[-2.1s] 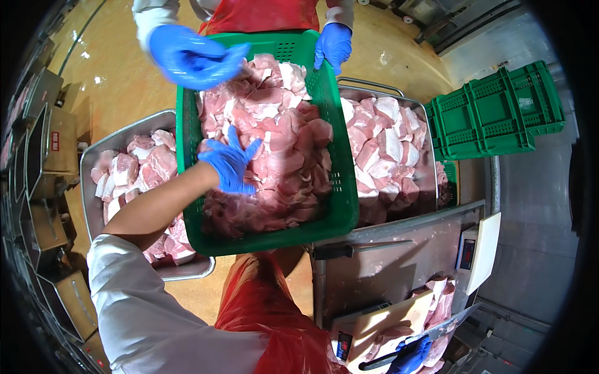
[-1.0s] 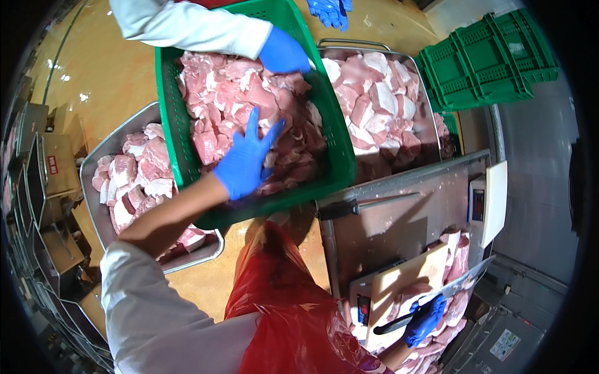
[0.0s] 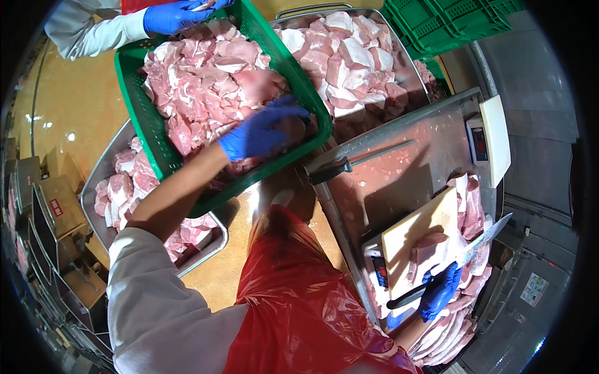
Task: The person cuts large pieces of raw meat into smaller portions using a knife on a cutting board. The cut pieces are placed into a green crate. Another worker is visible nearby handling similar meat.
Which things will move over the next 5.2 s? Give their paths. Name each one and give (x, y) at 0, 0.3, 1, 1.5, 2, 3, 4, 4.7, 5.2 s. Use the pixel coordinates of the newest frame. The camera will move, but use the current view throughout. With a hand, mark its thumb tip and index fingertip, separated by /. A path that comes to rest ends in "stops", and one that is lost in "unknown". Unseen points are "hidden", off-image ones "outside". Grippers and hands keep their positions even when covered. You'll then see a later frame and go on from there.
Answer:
large black-handled butcher knife: (454, 262) (452, 265) (448, 308) (433, 316) (436, 300) (448, 261) (467, 245) (458, 242) (449, 234)
black-handled honing steel: (362, 160) (362, 160) (362, 160) (362, 160) (362, 160) (360, 149) (334, 165) (312, 131) (298, 127)
left hand: (285, 138)/(303, 116) (278, 131)/(294, 120) (243, 110)/(249, 102) (289, 150)/(299, 135) (327, 191)/(338, 183) (339, 156)/(336, 152) (306, 177)/(295, 169) (259, 157)/(253, 153) (253, 152)/(245, 150)
right hand: (456, 265)/(452, 258) (450, 271)/(449, 264) (441, 310)/(438, 304) (426, 317)/(423, 312) (429, 304)/(422, 300) (440, 270)/(438, 258) (436, 256)/(445, 242) (421, 257)/(431, 244) (413, 255)/(421, 240)

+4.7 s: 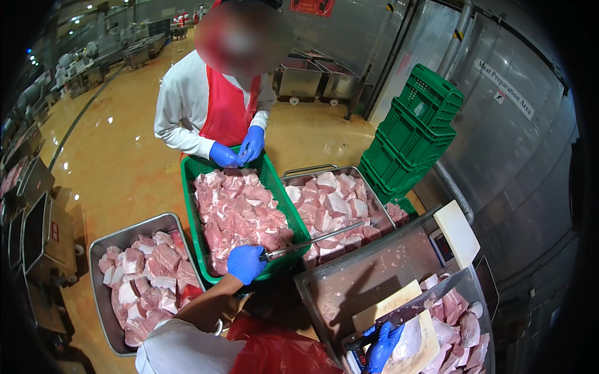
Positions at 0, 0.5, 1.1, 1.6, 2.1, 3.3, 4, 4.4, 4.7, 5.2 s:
large black-handled butcher knife: (416, 305) (406, 301) (399, 300) (390, 301) (379, 288) (436, 265) (382, 253) (401, 255) (366, 257) (452, 254)
black-handled honing steel: (299, 246) (291, 245) (287, 241) (295, 242) (312, 247) (331, 254) (338, 256) (345, 254) (343, 255) (335, 238)
left hand: (265, 258)/(261, 257) (261, 257)/(255, 256) (260, 257)/(253, 257) (263, 256)/(258, 252) (258, 253)/(254, 249) (286, 247)/(283, 242) (305, 308)/(297, 305) (301, 309)/(294, 305) (298, 304)/(291, 302) (286, 268)/(282, 268)
right hand: (387, 324)/(394, 315) (379, 322)/(385, 314) (373, 320)/(383, 310) (373, 314)/(378, 309) (352, 307)/(351, 304) (386, 275)/(384, 277) (359, 276)/(370, 260) (358, 279)/(373, 267) (351, 273)/(359, 268) (418, 278)/(425, 269)

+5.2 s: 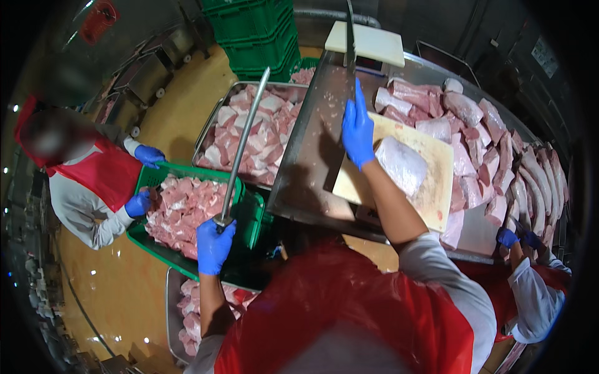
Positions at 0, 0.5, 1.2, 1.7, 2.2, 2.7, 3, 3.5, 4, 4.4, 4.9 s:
large black-handled butcher knife: (351, 61) (376, 70) (289, 192) (265, 192) (250, 155) (281, 91) (240, 123) (275, 158) (381, 133) (406, 141) (430, 144)
black-handled honing steel: (239, 159) (264, 147) (206, 130) (176, 154) (255, 169) (223, 195) (204, 214) (186, 258) (201, 231) (185, 241) (205, 247)
left hand: (233, 220)/(231, 223) (225, 193)/(216, 196) (177, 200)/(171, 200) (165, 216)/(160, 222) (271, 235)/(275, 244) (224, 253)/(223, 251) (198, 263)/(191, 265) (191, 298)/(188, 301) (199, 271)/(194, 274) (174, 280)/(168, 282) (201, 272)/(194, 272)
right hand: (341, 111)/(342, 98) (338, 121)/(341, 111) (320, 200)/(319, 193) (303, 191)/(306, 187) (272, 171)/(256, 153) (279, 120)/(281, 108) (242, 149)/(242, 156) (286, 190)/(288, 189) (367, 164)/(363, 173) (390, 173)/(385, 176) (412, 175)/(404, 177)

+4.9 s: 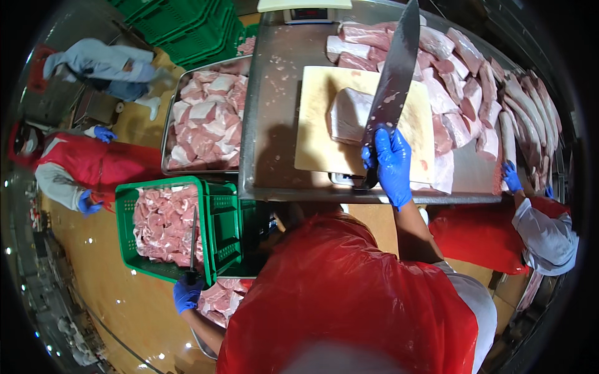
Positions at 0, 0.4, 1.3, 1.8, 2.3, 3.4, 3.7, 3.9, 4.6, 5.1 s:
large black-handled butcher knife: (393, 89) (445, 130) (429, 151) (360, 111) (368, 167) (429, 163) (430, 119) (430, 135) (358, 107) (404, 190)
fat-capped pork loin chunk: (358, 117) (358, 117) (378, 120) (372, 118) (372, 118) (372, 118) (373, 117) (380, 113) (379, 121) (379, 121)
thin pork slice: hidden hidden hidden (338, 125) (342, 126) (157, 212) hidden hidden hidden hidden
thin pork slice: hidden hidden hidden hidden hidden hidden hidden hidden (352, 124) (317, 141)
left hand: (196, 278)/(191, 279) (269, 160)/(264, 138) (355, 143)/(364, 121) (336, 129)/(335, 125) (332, 125)/(331, 123) (159, 203)/(155, 194) (367, 134)/(338, 95) (375, 143)/(379, 93) (352, 133)/(346, 132) (327, 136)/(322, 135)
right hand: (378, 130)/(370, 134) (434, 153)/(424, 157) (426, 168)/(416, 166) (368, 163)/(374, 150) (384, 208)/(387, 198) (417, 188)/(417, 186) (418, 153)/(416, 153) (417, 165)/(417, 159) (371, 143)/(376, 134) (424, 216)/(425, 207)

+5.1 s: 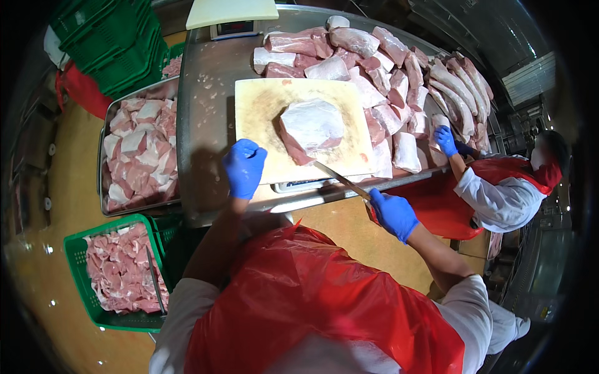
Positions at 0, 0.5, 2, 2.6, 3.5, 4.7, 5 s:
large black-handled butcher knife: (346, 183) (280, 137) (362, 144) (310, 128) (300, 124) (354, 185) (373, 132)
fat-capped pork loin chunk: (312, 128) (312, 128) (298, 133) (309, 137) stops
thin pork slice: (255, 154) (287, 153) hidden hidden hidden hidden hidden
thin pork slice: hidden hidden hidden hidden (286, 153) (131, 230) hidden
left hand: (263, 148)/(258, 148) (287, 164)/(286, 157) (281, 126)/(278, 112) (283, 167)/(286, 155) (285, 153)/(276, 146) (115, 239)/(111, 232) (120, 222)/(107, 211)
right hand: (371, 202)/(370, 193) (310, 165)/(307, 152) (355, 170)/(354, 161) (318, 167)/(324, 166) (310, 160)/(315, 158) (367, 218)/(367, 208) (368, 148)/(367, 149)

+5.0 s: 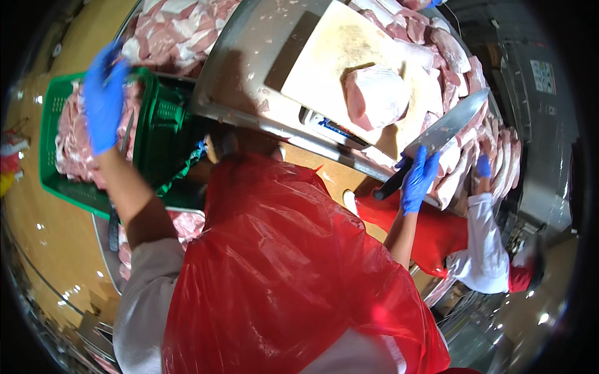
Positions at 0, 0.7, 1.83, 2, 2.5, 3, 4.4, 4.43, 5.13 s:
large black-handled butcher knife: (435, 137) (412, 101) (408, 93) (403, 91) (412, 86) (384, 77) (371, 129) (374, 140) (381, 153)
fat-capped pork loin chunk: (376, 96) (375, 95) (371, 83) (366, 80) (369, 71) (389, 68) stops
thin pork slice: hidden hidden hidden hidden hidden hidden (350, 89) (350, 90) (252, 64)
left hand: (124, 64)/(117, 46) (365, 114)/(368, 66) (360, 92)/(353, 54) (362, 85)/(354, 49) (371, 85)/(370, 53) (329, 110)/(338, 96) (335, 85)/(334, 84) (333, 83)/(332, 83) (238, 66)/(235, 61)
right hand: (423, 148)/(419, 147) (405, 107)/(402, 102) (405, 102)/(401, 95) (401, 103)/(396, 98) (411, 81)/(402, 82) (374, 109)/(380, 106) (382, 167)/(385, 155) (387, 179)/(389, 167) (392, 188)/(395, 182)

